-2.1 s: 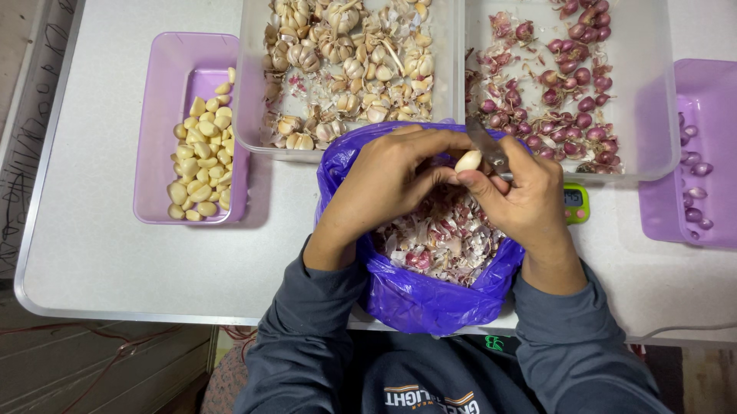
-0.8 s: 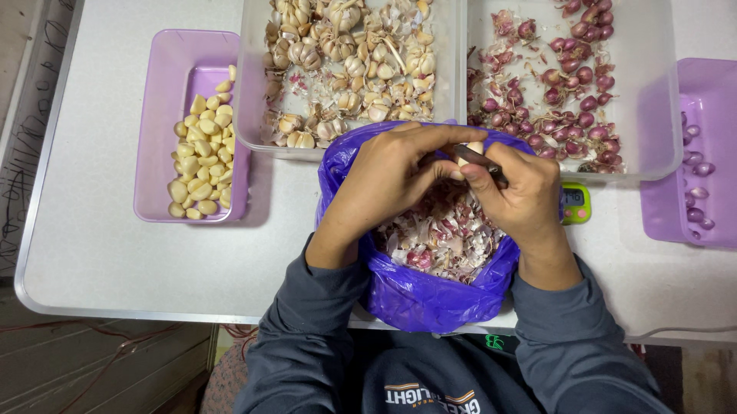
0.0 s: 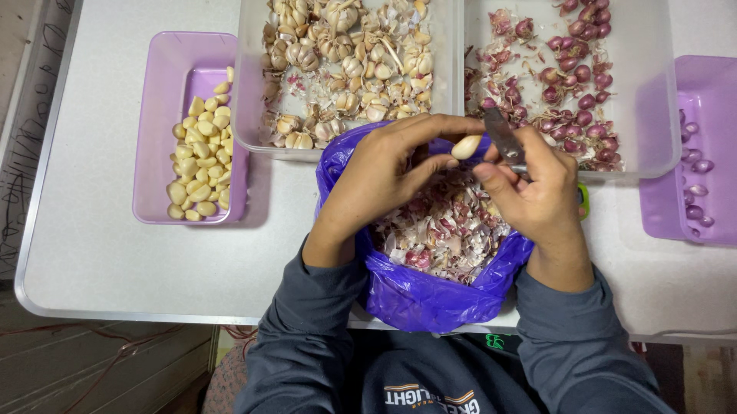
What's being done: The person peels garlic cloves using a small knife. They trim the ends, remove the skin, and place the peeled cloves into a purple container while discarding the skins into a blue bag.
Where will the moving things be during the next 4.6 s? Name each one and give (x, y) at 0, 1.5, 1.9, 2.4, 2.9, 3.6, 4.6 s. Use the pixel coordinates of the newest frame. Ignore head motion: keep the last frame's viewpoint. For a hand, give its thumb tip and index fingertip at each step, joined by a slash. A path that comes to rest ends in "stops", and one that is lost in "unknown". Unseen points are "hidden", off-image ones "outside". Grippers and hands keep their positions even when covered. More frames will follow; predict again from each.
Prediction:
garlic clove: (465, 147) (467, 156) (470, 148) (458, 130) (457, 125) (451, 123) (457, 137)
small knife: (508, 144) (492, 159) (482, 163) (502, 142) (492, 147) (481, 158) (478, 161)
left hand: (452, 165)/(477, 122) (449, 164)/(457, 138) (439, 167)/(465, 133) (445, 140)/(459, 114) (446, 133)/(460, 105) (440, 133)/(460, 103) (448, 150)/(467, 122)
right hand: (473, 164)/(496, 153) (454, 163)/(481, 155) (456, 162)/(473, 155) (500, 155)/(497, 109) (486, 157)/(483, 116) (471, 170)/(481, 128) (473, 173)/(485, 144)

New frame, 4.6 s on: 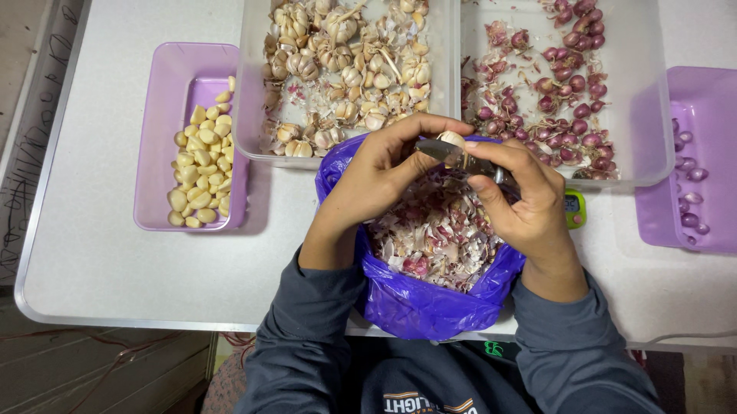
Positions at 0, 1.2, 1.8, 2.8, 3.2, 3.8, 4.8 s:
garlic clove: (451, 141) (444, 135) (442, 141) (442, 129) (445, 133) (453, 162) (452, 135)
small knife: (472, 164) (487, 160) (469, 175) (463, 160) (466, 158) (530, 120) (477, 164)
left hand: (442, 154)/(461, 127) (432, 138)/(454, 112) (436, 155)/(446, 121) (440, 147)/(440, 115) (440, 160)/(450, 123) (442, 178)/(456, 149) (433, 159)/(452, 115)
right hand: (467, 177)/(479, 148) (485, 171)/(480, 139) (464, 186)/(466, 142) (460, 171)/(465, 134) (464, 168)/(472, 141) (523, 139)/(536, 114) (476, 174)/(479, 136)

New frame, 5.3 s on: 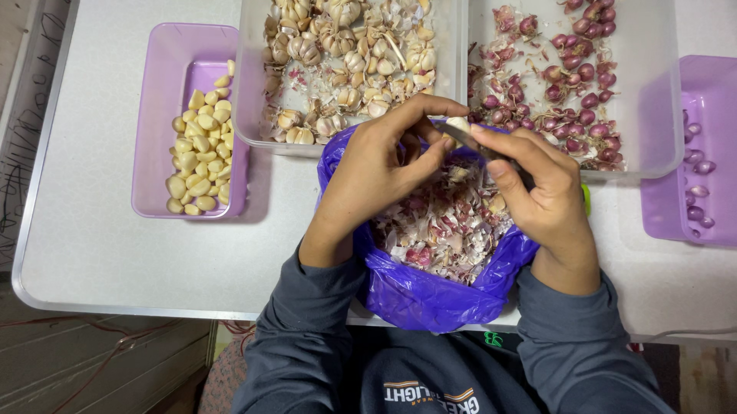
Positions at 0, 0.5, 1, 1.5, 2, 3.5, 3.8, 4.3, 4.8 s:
small knife: (486, 151) (515, 130) (481, 164) (480, 161) (475, 149) (539, 113) (491, 161) (479, 155) (477, 149)
left hand: (446, 145)/(458, 109) (450, 148)/(469, 108) (440, 155)/(465, 98) (430, 146)/(462, 96) (439, 144)/(454, 93) (451, 148)/(461, 97) (453, 149)/(462, 103) (454, 141)/(460, 103) (456, 139)/(462, 94)
right hand: (484, 160)/(479, 127) (512, 141)/(513, 107) (479, 175)/(481, 129) (475, 172)/(481, 126) (476, 158)/(477, 123) (544, 137)/(540, 100) (484, 171)/(491, 132) (475, 164)/(480, 130) (480, 158)/(481, 128)

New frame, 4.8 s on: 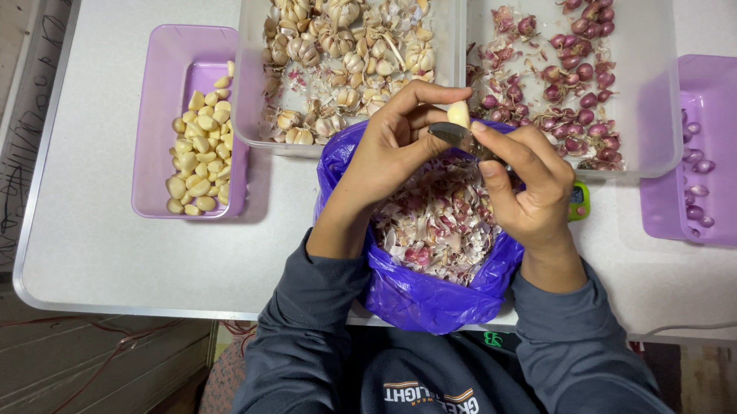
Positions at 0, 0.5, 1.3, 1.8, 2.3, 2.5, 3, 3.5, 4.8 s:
garlic clove: (458, 114) (472, 136) (458, 123) stops
small knife: (477, 147) (532, 115) (479, 157) (479, 155) (482, 154) (485, 142) (477, 157) (473, 153) (490, 149)
left hand: (456, 137)/(462, 93) (465, 155)/(486, 114) (440, 152)/(460, 99) (445, 152)/(455, 102) (446, 152)/(460, 99) (457, 152)/(465, 98) (438, 152)/(464, 102) (443, 150)/(464, 101) (449, 148)/(467, 97)
right hand: (479, 157)/(481, 126) (529, 125)/(538, 98) (477, 167)/(482, 132) (477, 165)/(475, 127) (483, 168)/(485, 132) (482, 157)/(485, 122) (476, 166)/(483, 122) (474, 165)/(478, 127) (489, 163)/(494, 130)

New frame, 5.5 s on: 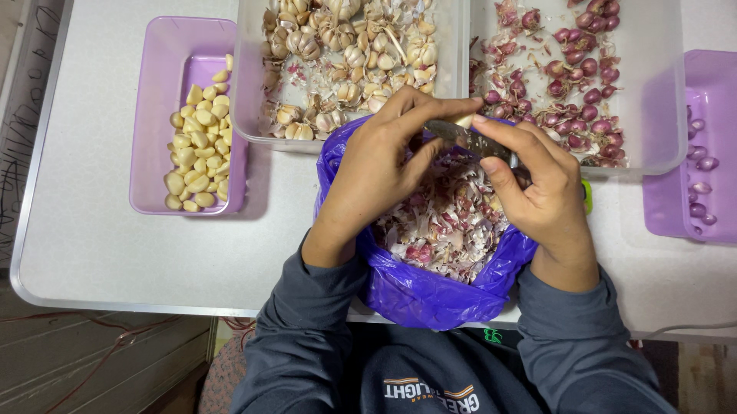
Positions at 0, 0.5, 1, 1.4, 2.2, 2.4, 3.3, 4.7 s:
small knife: (481, 145) (507, 122) (480, 154) (481, 151) (479, 151) (477, 150) (469, 152) (519, 133)
right hand: (481, 157)/(481, 121) (507, 137)/(511, 106) (479, 165)/(486, 112) (479, 163)/(487, 113) (475, 162)/(478, 124) (474, 160)/(476, 129) (466, 164)/(477, 141) (513, 149)/(521, 113)

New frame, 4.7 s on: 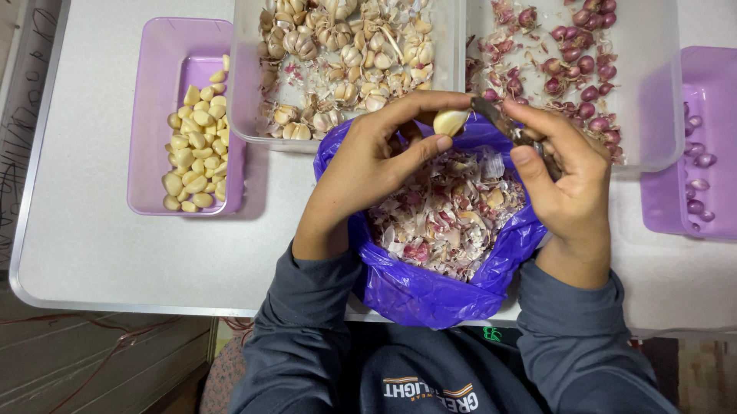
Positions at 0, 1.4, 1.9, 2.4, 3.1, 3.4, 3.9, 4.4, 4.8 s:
small knife: (515, 131) (480, 141) (517, 108) (483, 152) (482, 139) (493, 130) (481, 139) (487, 140) (484, 146)
left hand: (450, 145)/(463, 99) (460, 150)/(467, 103) (454, 160)/(467, 113) (442, 149)/(457, 95) (450, 153)/(465, 106) (453, 151)/(463, 100) (447, 153)/(464, 105) stops
right hand: (509, 146)/(517, 110) (475, 155)/(485, 132) (515, 126)/(525, 102) (484, 164)/(491, 121) (478, 150)/(483, 118) (488, 143)/(494, 113) (478, 150)/(478, 119) (487, 154)/(491, 121) (482, 159)/(484, 115)

